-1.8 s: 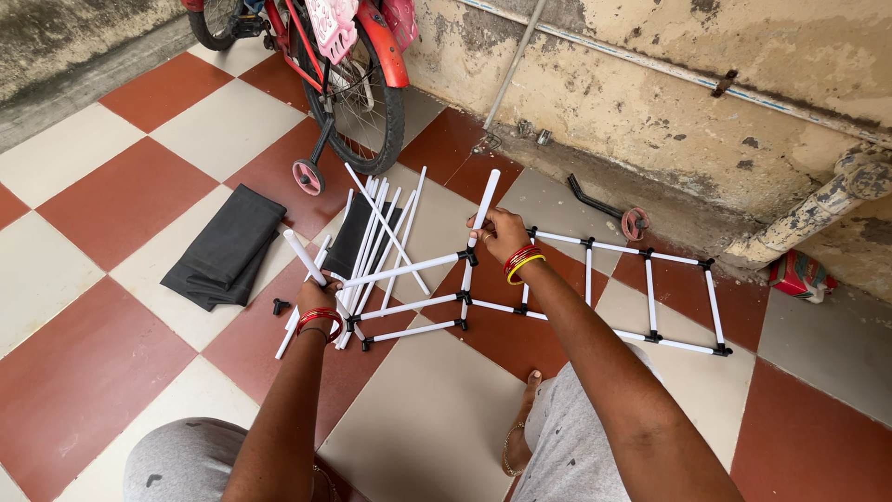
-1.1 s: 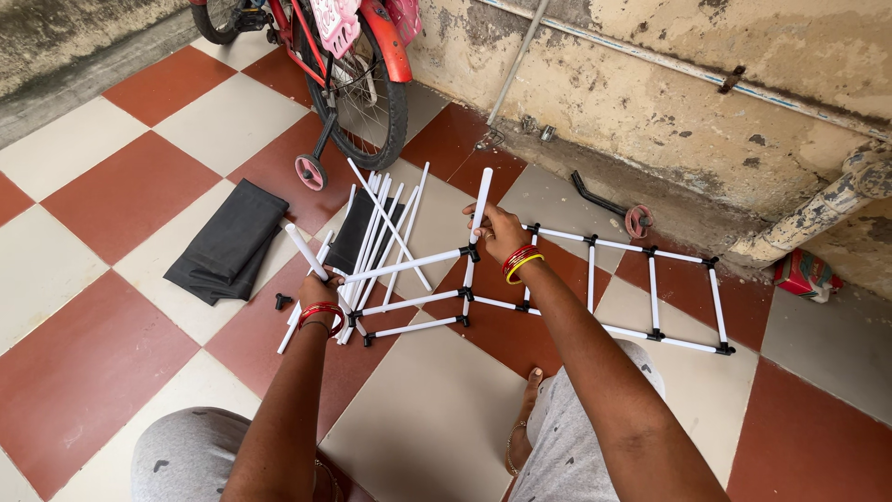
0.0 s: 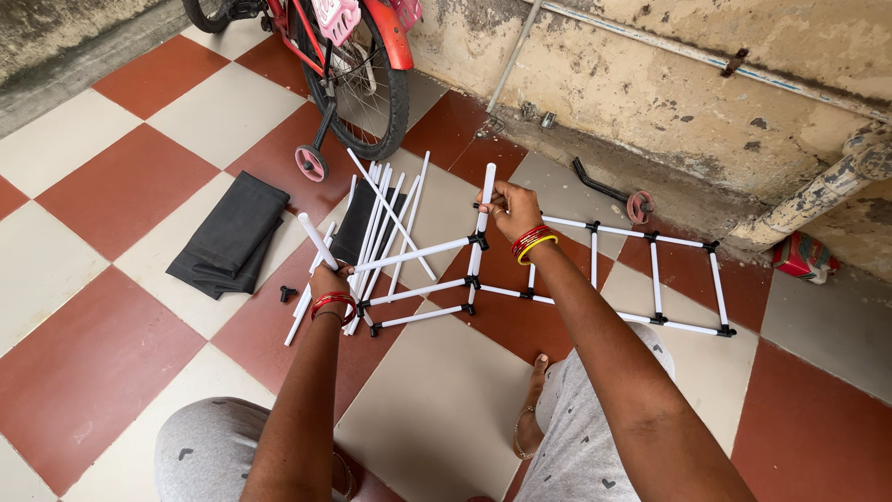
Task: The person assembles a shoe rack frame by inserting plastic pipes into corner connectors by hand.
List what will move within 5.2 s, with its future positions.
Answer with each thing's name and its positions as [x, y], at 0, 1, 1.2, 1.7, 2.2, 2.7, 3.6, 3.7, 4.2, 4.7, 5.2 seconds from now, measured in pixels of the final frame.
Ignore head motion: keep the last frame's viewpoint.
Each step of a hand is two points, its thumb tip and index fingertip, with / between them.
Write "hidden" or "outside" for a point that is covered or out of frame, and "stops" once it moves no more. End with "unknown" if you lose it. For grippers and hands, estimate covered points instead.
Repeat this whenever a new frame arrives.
right hand: [483, 207]/[481, 198] [477, 184]/[499, 193] [482, 192]/[502, 197] [474, 164]/[485, 195] [473, 184]/[499, 192] [474, 166]/[480, 197] [462, 175]/[472, 192] [456, 172]/[474, 183] [472, 169]/[471, 180] [475, 184]/[495, 188] [476, 185]/[497, 200]

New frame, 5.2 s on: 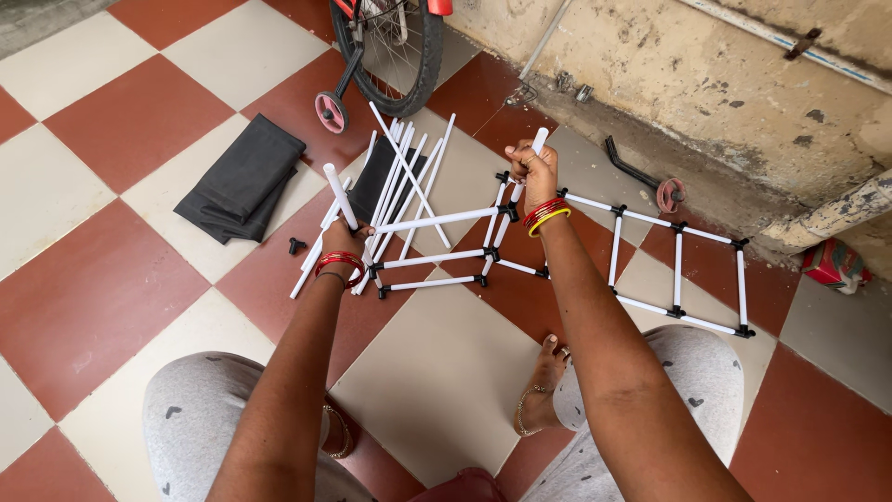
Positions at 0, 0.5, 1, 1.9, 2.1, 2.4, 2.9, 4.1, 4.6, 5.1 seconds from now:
white pipe rack frame with black joints: [438, 220] [435, 220] [438, 216] [445, 212] [448, 211] [454, 207] [458, 201] [473, 206] stops
white plastic pipe: [528, 166] [533, 164] [531, 160] [547, 151] [551, 152] [563, 145] [565, 134] [566, 149] [568, 155] [580, 153]
black corner connector: hidden hidden hidden [340, 223] [340, 223] [340, 223] [340, 223] [340, 223] [340, 220] [340, 242]
left hand: [375, 230]/[366, 230] [375, 229]/[367, 228] [375, 224]/[367, 224] [377, 293]/[384, 263] [381, 289]/[384, 258] [378, 285]/[382, 254] [371, 280]/[380, 254] [347, 241]/[346, 226] [348, 233]/[347, 217] [342, 238]/[344, 234]
right hand: [511, 150]/[532, 168] [499, 169]/[532, 172] [405, 260]/[391, 209] [416, 265]/[393, 209] [412, 265]/[395, 209] [403, 279]/[387, 237] [399, 286]/[386, 243] [400, 275]/[386, 241] [402, 278]/[387, 245] [403, 284]/[386, 243]

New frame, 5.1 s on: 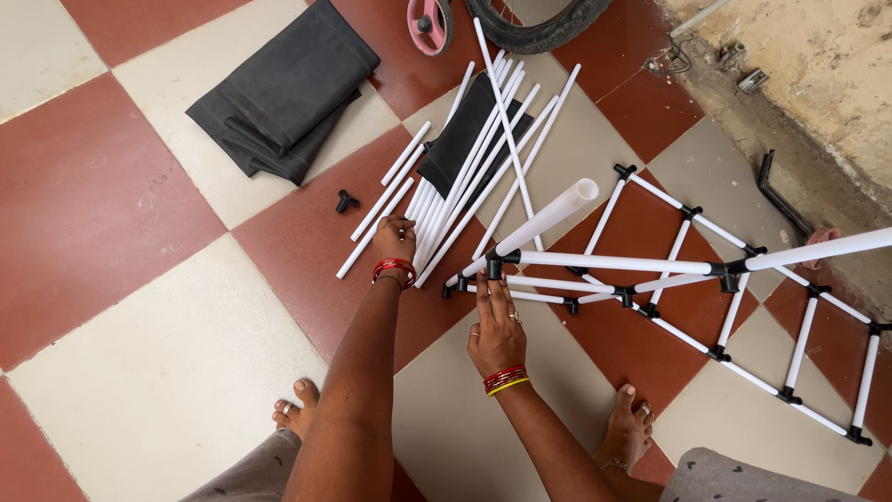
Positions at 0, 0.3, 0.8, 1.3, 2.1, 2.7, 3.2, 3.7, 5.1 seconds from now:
white pipe rack frame with black joints: [613, 262] [599, 261] [575, 261] [561, 262] [590, 287] [575, 277] [570, 274] [566, 272] [559, 272]
white plastic pipe: [824, 250] [827, 242] [765, 238] [731, 237] [757, 261] [720, 247] [711, 244] [701, 241] [693, 244]
black corner connector: [404, 231] [421, 263] [434, 279] [446, 276] [443, 274] [421, 268] [462, 192] [488, 203] [492, 220]
left hand: [410, 230]/[414, 224] [422, 263]/[423, 257] [440, 277]/[445, 256] [461, 292]/[469, 255] [451, 279]/[462, 251] [433, 269]/[426, 255] [478, 188]/[478, 175] [510, 207]/[494, 189] [517, 226]/[509, 204]
right hand: [486, 324]/[482, 270] [489, 334]/[479, 274] [484, 349]/[474, 282] [484, 352]/[468, 283] [517, 291]/[517, 282] [516, 270]/[508, 271] [518, 267]/[510, 270] [514, 266]/[504, 267] [506, 258]/[498, 257]

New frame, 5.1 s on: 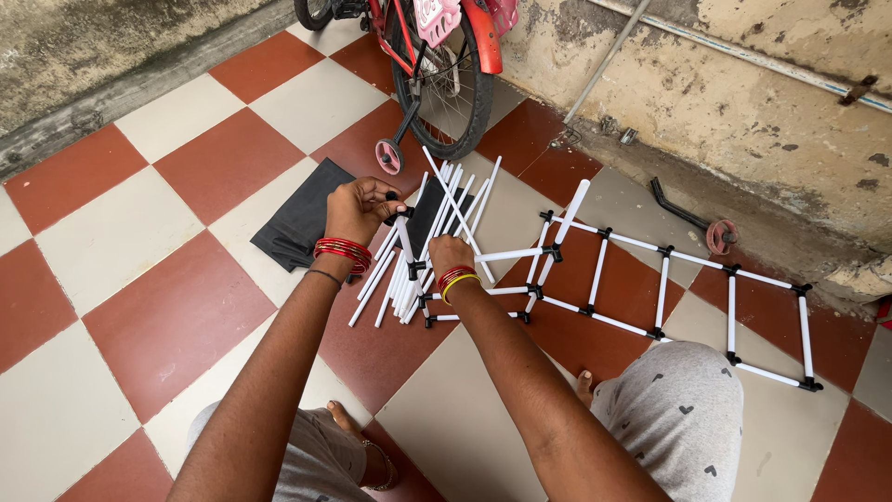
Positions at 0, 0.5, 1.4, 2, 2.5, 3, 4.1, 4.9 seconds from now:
left hand: [400, 203]/[395, 194] [399, 199]/[389, 191] [398, 208]/[387, 203] [390, 216]/[407, 205] [413, 214]/[392, 209] [383, 226]/[404, 227] [393, 217]/[408, 211] [396, 215]/[402, 208]

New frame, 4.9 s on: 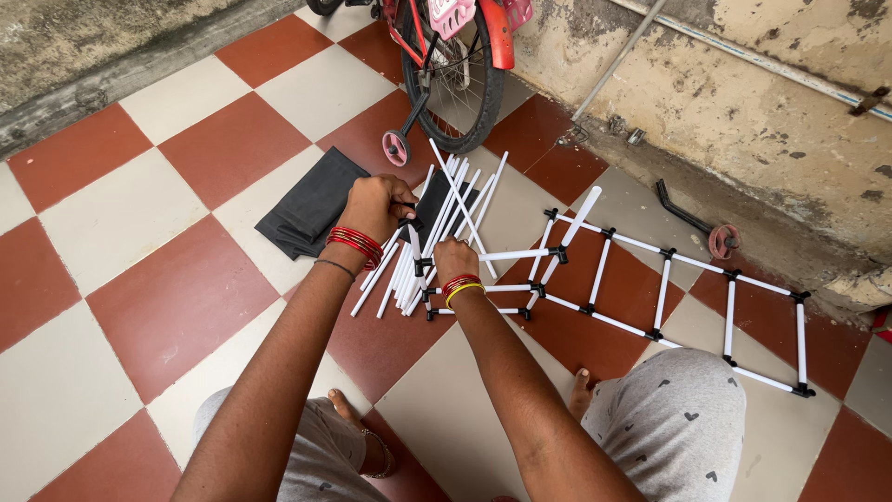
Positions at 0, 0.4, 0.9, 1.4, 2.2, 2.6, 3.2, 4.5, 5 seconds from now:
white pipe rack frame with black joints: [493, 257] [493, 256] [494, 254] [494, 255] [495, 253] [491, 245] [501, 244] [517, 235] [518, 229]
white plastic pipe: [581, 216] [582, 216] [581, 215] [582, 215] [587, 212] [588, 202] [608, 196] [613, 188] [594, 188]
black corner connector: [408, 219] [408, 214] [412, 213] [413, 217] [413, 210] [416, 202] [441, 196] [503, 189] [535, 184]
left hand: [406, 209]/[412, 203] [401, 211]/[418, 207] [417, 203]/[408, 201] [397, 215]/[418, 202] [423, 276]/[423, 253] [420, 267]/[422, 246] [425, 263]/[421, 241] [370, 292]/[365, 275] [357, 278]/[353, 265]
right hand: [451, 256]/[448, 256] [451, 257]/[449, 257] [450, 255]/[448, 256] [450, 255]/[448, 256] [452, 258]/[448, 256] [455, 263]/[444, 248] [442, 306]/[443, 270] [437, 282]/[438, 272] [440, 278]/[440, 269]

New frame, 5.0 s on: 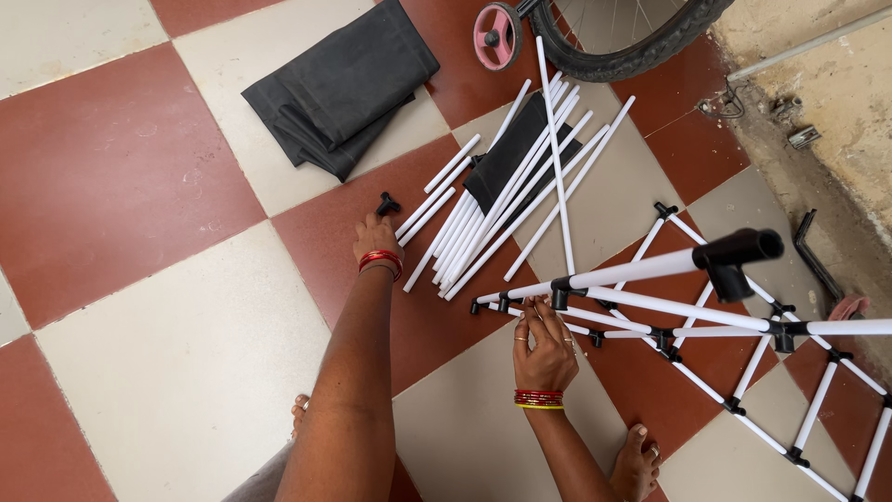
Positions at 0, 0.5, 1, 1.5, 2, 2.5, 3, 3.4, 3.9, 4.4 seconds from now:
white pipe rack frame with black joints: [672, 307] [669, 321] [669, 304] [647, 299] [633, 284] [611, 290] [611, 308] [592, 297] [571, 280] [565, 286]
white plastic pipe: [853, 328] [836, 333] [858, 324] [883, 315] [835, 284] [796, 291] [785, 311] [751, 293] [716, 267] [708, 273]
black corner connector: [733, 259] [790, 317] [707, 250] [626, 215] [592, 175] [546, 194] [524, 213] [508, 201] [483, 185] [484, 190]
black corner connector: [387, 205] [384, 201] [391, 233] [443, 299] [473, 325] [471, 329] [465, 327] [492, 329] [588, 330] [650, 308]
left hand: [389, 248]/[387, 226] [387, 235]/[390, 206] [400, 256]/[398, 242] [439, 321]/[447, 312] [463, 357]/[471, 348] [494, 316]/[482, 297] [540, 307]/[542, 297] [511, 282]/[509, 265] [499, 266]/[475, 261] [499, 272]/[488, 273]
right hand: [524, 318]/[527, 304] [525, 320]/[528, 306] [528, 322]/[529, 302] [510, 332]/[523, 312] [482, 353]/[487, 338] [481, 353]/[484, 338] [477, 353]/[483, 334] [515, 374]/[525, 354] [625, 381]/[625, 357] [702, 342]/[698, 332]

